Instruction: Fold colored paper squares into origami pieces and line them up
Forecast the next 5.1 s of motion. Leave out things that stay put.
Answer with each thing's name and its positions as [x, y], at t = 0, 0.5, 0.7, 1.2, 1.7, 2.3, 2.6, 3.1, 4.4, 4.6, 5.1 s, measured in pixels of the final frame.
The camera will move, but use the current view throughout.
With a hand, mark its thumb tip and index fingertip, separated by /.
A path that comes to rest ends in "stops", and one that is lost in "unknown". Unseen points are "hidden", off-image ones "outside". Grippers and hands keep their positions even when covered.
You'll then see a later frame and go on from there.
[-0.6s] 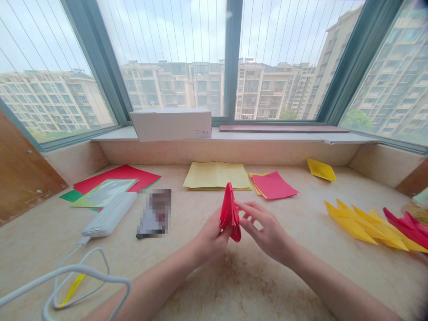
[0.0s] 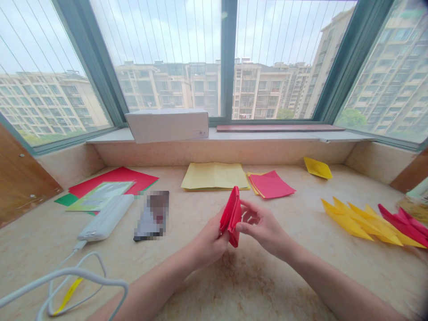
red origami paper boat: [232, 216] [234, 219] [234, 218] [239, 212] [238, 214] [238, 218] [237, 221] [237, 226] [237, 227] [241, 237] [241, 244]
left hand: [239, 226]/[249, 214] [213, 207]/[246, 220] [219, 206]/[245, 217] [232, 216]/[237, 212] [236, 222]/[233, 213] [236, 215]/[241, 207] [236, 214]/[239, 210] [235, 212]/[239, 221] [241, 230]/[244, 225] [245, 240]/[240, 240] [245, 229]/[241, 244]
right hand: [234, 225]/[232, 203] [242, 234]/[235, 211] [242, 235]/[236, 214] [250, 222]/[238, 207] [245, 221]/[240, 210] [240, 221]/[240, 196] [241, 215]/[237, 206] [241, 213]/[236, 208] [241, 223]/[242, 230] [239, 228]/[246, 239] [239, 224]/[236, 230]

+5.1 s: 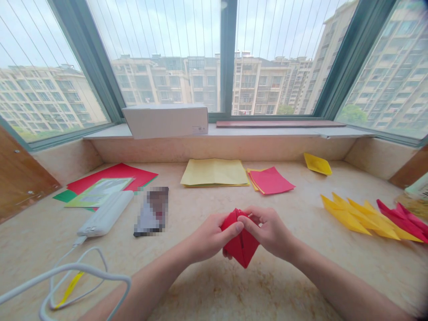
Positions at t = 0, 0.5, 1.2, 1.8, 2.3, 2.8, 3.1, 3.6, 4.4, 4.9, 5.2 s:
red origami paper boat: [241, 239] [242, 250] [244, 225] [245, 211] [250, 212] [249, 215] [248, 212] [250, 218] [244, 204] stops
left hand: [245, 225]/[241, 239] [246, 233]/[245, 240] [234, 209]/[232, 216] [228, 207]/[221, 212] [234, 218]/[236, 215] [247, 235]/[244, 220] [240, 229]/[246, 226] [244, 235]/[240, 207] [230, 211]/[228, 202] [238, 221]/[234, 202] [236, 218]/[237, 220]
right hand: [239, 220]/[236, 225] [237, 220]/[238, 227] [255, 198]/[254, 199] [273, 186]/[271, 187] [278, 182]/[277, 185] [264, 196]/[264, 197] [268, 197]/[268, 197] [278, 202]/[276, 202] [248, 214]/[248, 193] [243, 213]/[238, 208] [243, 215]/[237, 210]

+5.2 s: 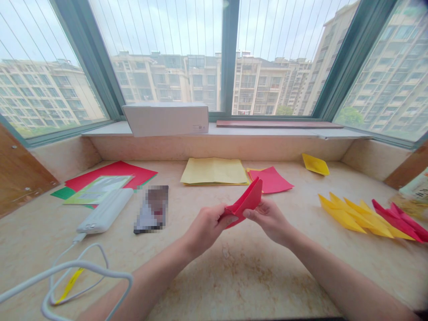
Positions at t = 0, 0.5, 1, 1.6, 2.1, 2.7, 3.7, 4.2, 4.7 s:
red origami paper boat: [243, 202] [241, 205] [241, 207] [235, 206] [232, 211] [234, 213] [237, 209] [238, 212] [237, 217]
left hand: [236, 216]/[237, 218] [240, 217]/[236, 220] [238, 217]/[233, 218] [219, 209]/[227, 197] [223, 214]/[228, 195] [233, 221]/[234, 214] [239, 210]/[239, 216] [242, 212]/[240, 215] [245, 216]/[244, 220]
right hand: [243, 213]/[237, 208] [240, 212]/[236, 211] [249, 204]/[241, 204] [245, 212]/[239, 202] [251, 209]/[233, 205] [242, 218]/[234, 217] [242, 209]/[238, 200] [240, 205]/[238, 205] [246, 199]/[245, 213]

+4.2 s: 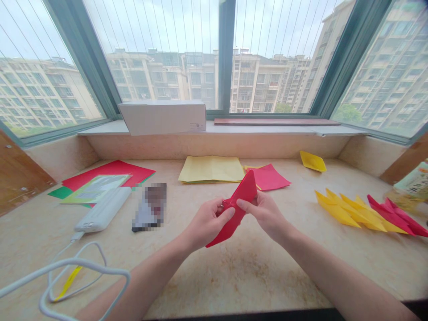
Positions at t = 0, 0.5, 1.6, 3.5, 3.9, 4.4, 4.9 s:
red origami paper boat: [235, 209] [234, 214] [233, 221] [246, 219] [245, 214] [249, 207] [252, 207]
left hand: [238, 209]/[237, 212] [241, 213]/[240, 217] [238, 208]/[239, 221] [230, 220]/[229, 226] [228, 214]/[230, 220] [231, 212]/[229, 210] [231, 210]/[220, 228]
right hand: [237, 202]/[235, 202] [242, 196]/[241, 210] [238, 207]/[253, 228] unknown

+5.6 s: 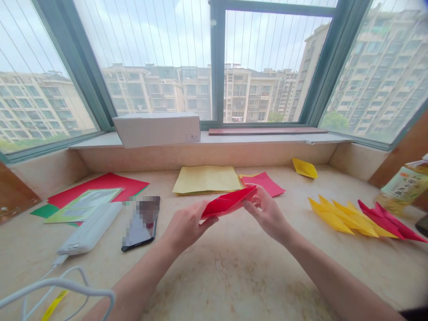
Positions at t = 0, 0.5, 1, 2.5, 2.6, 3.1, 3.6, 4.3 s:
red origami paper boat: [228, 202] [225, 217] [230, 231] [316, 166] [317, 167] [279, 207] [250, 223] [250, 223]
yellow origami paper boat: [305, 169] [305, 169] [305, 169] [305, 164] [306, 160] [271, 178] [217, 184] [229, 205]
left hand: [214, 217]/[213, 207] [218, 224]/[218, 207] [218, 224]/[226, 222] [269, 178]/[273, 183] [277, 177]/[279, 183] [251, 210]/[252, 219] [218, 192]/[222, 189] [228, 210]/[238, 203]
right hand: [243, 201]/[243, 189] [241, 209]/[236, 208] [236, 224]/[228, 223] [315, 167]/[315, 166] [315, 164]/[315, 163] [290, 186]/[282, 193] [236, 210]/[228, 210] [234, 219]/[222, 216]

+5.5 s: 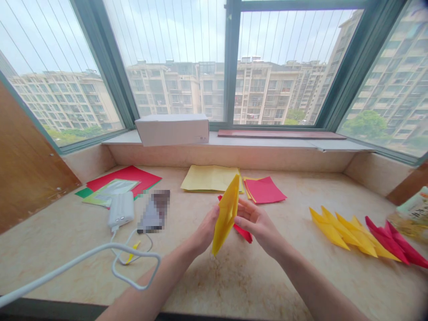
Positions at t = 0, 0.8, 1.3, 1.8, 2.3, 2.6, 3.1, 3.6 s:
yellow origami paper boat: [226, 214] [227, 215] [228, 213] [211, 194] [266, 172] [314, 172] [316, 173] [318, 174]
left hand: [219, 205]/[236, 208] [231, 217]/[234, 213] [229, 213]/[233, 210] [212, 197]/[213, 192] [218, 201]/[224, 196] [225, 213]/[233, 215] [227, 218]/[231, 228] [224, 218]/[229, 227]
right hand: [235, 220]/[230, 199] [237, 219]/[226, 202] [240, 211]/[231, 200] [223, 239]/[222, 215] [283, 193]/[278, 192] [322, 182]/[319, 187] unknown

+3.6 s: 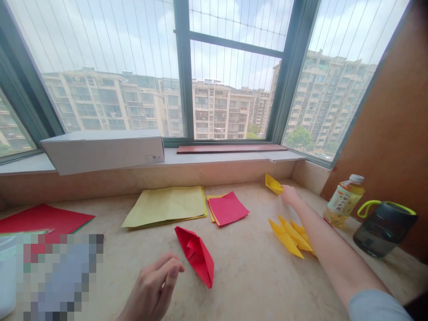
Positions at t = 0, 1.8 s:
red origami paper boat: [195, 255] [262, 187]
left hand: [175, 269]/[182, 280] [171, 263]/[173, 278]
right hand: [277, 191]/[280, 187] [264, 196]/[265, 192]

